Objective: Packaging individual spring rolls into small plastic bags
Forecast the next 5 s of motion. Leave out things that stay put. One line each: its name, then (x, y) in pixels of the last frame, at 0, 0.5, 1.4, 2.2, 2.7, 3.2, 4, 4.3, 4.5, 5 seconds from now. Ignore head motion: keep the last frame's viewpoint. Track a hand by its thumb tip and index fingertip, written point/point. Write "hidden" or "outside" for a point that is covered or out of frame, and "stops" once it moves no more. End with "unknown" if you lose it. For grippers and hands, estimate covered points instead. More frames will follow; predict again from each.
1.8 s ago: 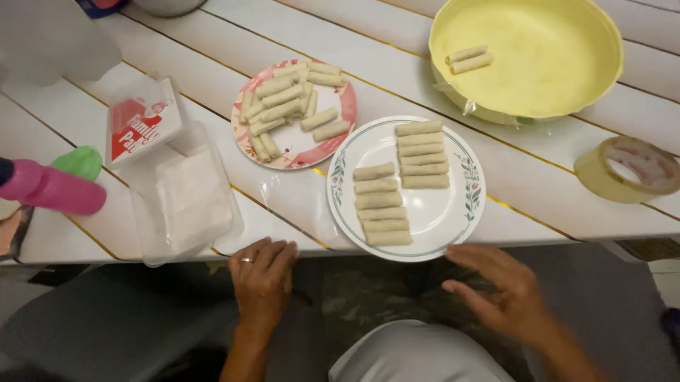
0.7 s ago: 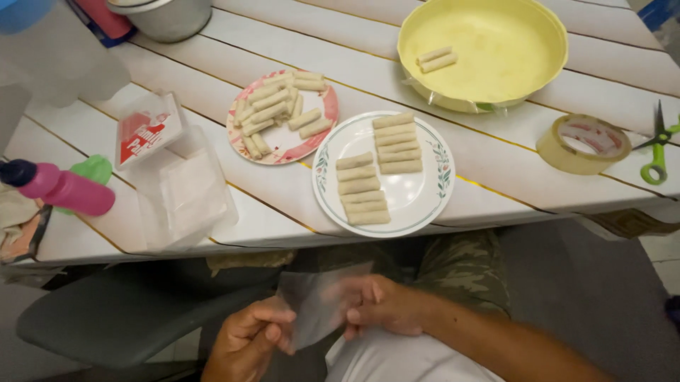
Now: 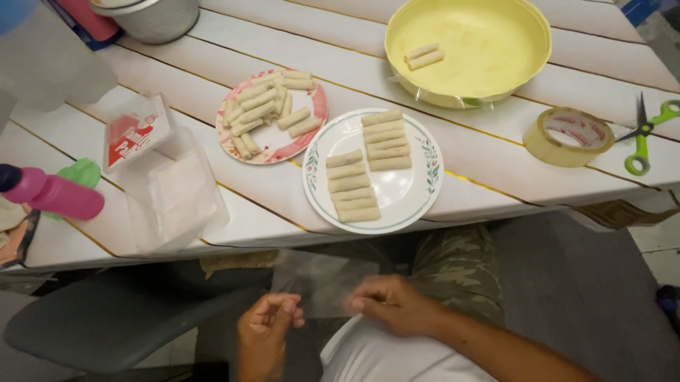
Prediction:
small clear plastic bag: (322, 284) (321, 287) hidden (344, 301) (343, 303) (335, 306) (330, 310) (321, 312) (321, 312) (337, 281)
left hand: (290, 302)/(297, 300) (296, 305)/(304, 296) (324, 315)/(326, 316) (354, 319)/(334, 315) (349, 317)/(320, 311) (348, 323)/(324, 312) (330, 309)/(326, 283) (329, 302)/(323, 280) (328, 311)/(326, 276) (252, 337)/(295, 254)
right hand: (354, 302)/(349, 309) (360, 288)/(368, 301) (336, 313)/(325, 308) (346, 309)/(361, 305) (341, 311)/(335, 296) (342, 303)/(326, 300) (350, 309)/(350, 292) (341, 306)/(339, 308) (334, 319)/(334, 318) (357, 273)/(363, 276)

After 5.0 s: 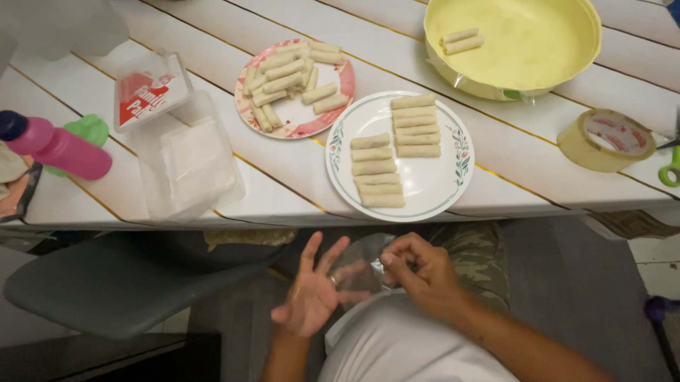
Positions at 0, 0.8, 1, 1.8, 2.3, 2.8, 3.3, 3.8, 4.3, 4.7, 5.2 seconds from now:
small clear plastic bag: (359, 265) (319, 289) (309, 285) (291, 259) (280, 262) (275, 262) (275, 259) (275, 255) stops
pale spring roll: (382, 201) (382, 201) (382, 201) (382, 201) (382, 201) (382, 201) (382, 201) (382, 201) (377, 205) (379, 209) (377, 218)
left hand: (276, 314)/(319, 234) (312, 301)/(285, 241) (277, 289)/(274, 235) (256, 305)/(260, 216) (269, 288)/(266, 212) (251, 272)/(258, 215) (251, 259)/(257, 209) (252, 258)/(257, 208) (245, 259)/(252, 210) (242, 259)/(251, 211) (237, 261)/(242, 210)
right hand: (384, 258)/(389, 262) (363, 282)/(359, 266) (357, 296)/(346, 281) (345, 296)/(323, 235) (334, 295)/(301, 242) (339, 291)/(300, 255) (346, 290)/(318, 258) (374, 215)/(373, 191) (367, 217)/(373, 202) (379, 217)/(373, 204) (383, 211)/(386, 206)

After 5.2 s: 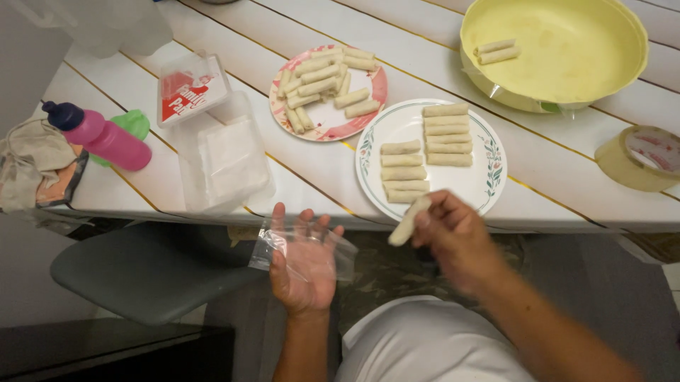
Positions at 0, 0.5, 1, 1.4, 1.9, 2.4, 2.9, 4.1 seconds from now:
small clear plastic bag: (304, 250) (308, 249) (314, 251) (321, 250) (323, 253) (320, 256) (319, 259) (316, 259)
pale spring roll: (409, 222) (373, 246) (364, 253) (363, 256) (363, 255) (353, 258) (353, 260) (332, 265)
left hand: (274, 254)/(278, 206) (277, 253)/(279, 211) (288, 255)/(289, 215) (297, 249)/(293, 219) (300, 252)/(301, 221) (298, 265)/(306, 221) (302, 262)/(311, 221) (286, 264)/(305, 225)
right hand: (418, 215)/(420, 210) (382, 241)/(385, 238) (371, 246)/(376, 244) (370, 251)/(382, 247) (370, 251)/(380, 247) (366, 248)/(362, 245) (360, 253)/(371, 247) (372, 247)/(349, 261)

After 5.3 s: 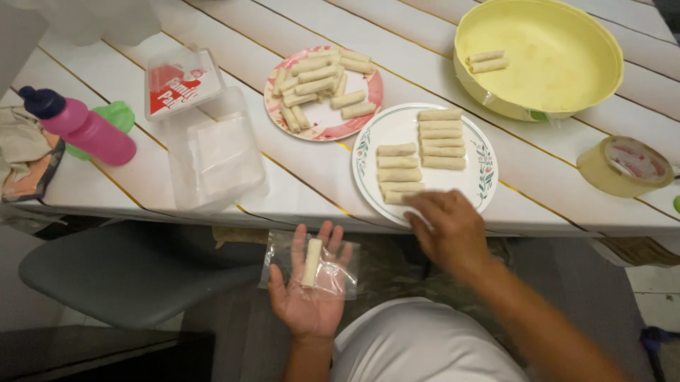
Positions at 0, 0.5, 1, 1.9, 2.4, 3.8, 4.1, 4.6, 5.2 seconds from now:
pale spring roll: (401, 197) (401, 200) (394, 227) (354, 263) (339, 264) (326, 268) stops
right hand: (408, 211)/(405, 198) (409, 206)/(411, 201) (402, 238)/(398, 225) (358, 264)/(369, 261) (350, 263)/(359, 263) (345, 294)/(335, 265) (347, 295)/(339, 247) (351, 302)/(349, 270) (350, 316)/(338, 280)

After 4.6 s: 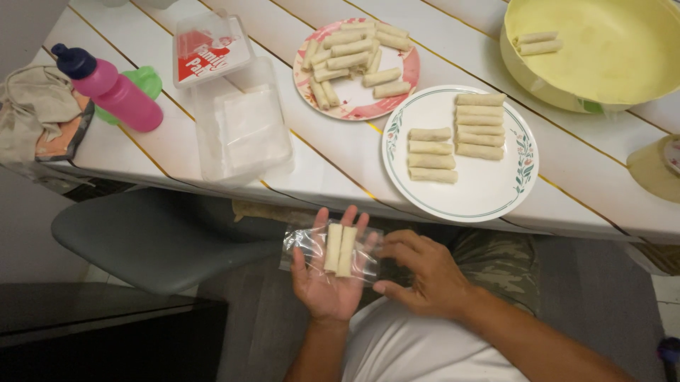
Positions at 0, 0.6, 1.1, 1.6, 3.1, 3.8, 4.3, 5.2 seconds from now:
small clear plastic bag: (330, 251) (331, 249) (333, 249) (353, 247) (357, 245) (354, 247) (356, 247) (371, 244)
pale spring roll: (334, 247) (334, 246) (336, 246) (364, 242) (362, 246) (359, 245) (362, 244) (380, 245)
pale spring roll: (346, 251) (348, 252) (349, 250) (377, 249) (376, 248) (373, 248) (377, 248) (394, 248)
left hand: (297, 247)/(324, 211) (295, 248)/(326, 210) (295, 247)/(329, 206) (319, 238)/(362, 198) (327, 248)/(350, 206) (319, 245)/(345, 204) (319, 244)/(351, 203) (336, 243)/(367, 202)
right hand: (377, 287)/(375, 254) (373, 301)/(363, 264) (395, 282)/(411, 282) (405, 268)/(381, 252) (394, 244)/(387, 249) (407, 261)/(384, 245) (401, 254)/(388, 250) (389, 261)/(386, 256)

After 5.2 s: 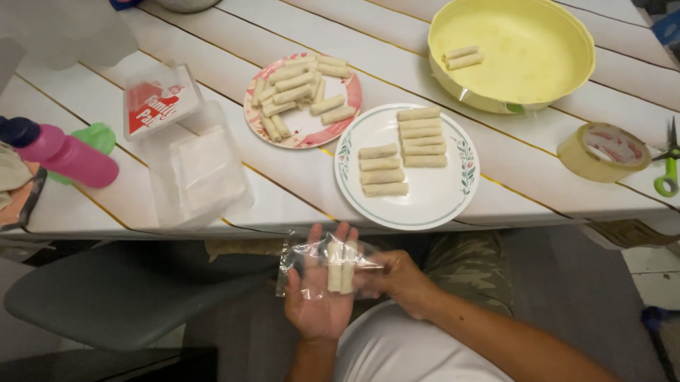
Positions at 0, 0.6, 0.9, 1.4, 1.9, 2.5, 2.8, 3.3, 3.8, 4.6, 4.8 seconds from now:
pale spring roll: (348, 267) (349, 266) (347, 266) (351, 268) (351, 269) (356, 270) (354, 269) (362, 270) (373, 279) (439, 216) (440, 184)
left hand: (290, 271)/(319, 227) (291, 267)/(319, 224) (289, 269)/(317, 225) (292, 265)/(320, 224) (291, 265)/(320, 223) (292, 260)/(314, 230) (293, 260)/(314, 232) (290, 259)/(309, 231) (291, 259)/(312, 234) stops
right hand: (352, 280)/(350, 275) (355, 278)/(353, 267) (355, 277)/(350, 266) (356, 271)/(361, 271) (356, 270)/(355, 266) (356, 266)/(363, 269) (354, 272)/(360, 268) (361, 269)/(370, 267) (372, 279)/(376, 276) (441, 222)/(443, 217) (450, 187)/(447, 179)

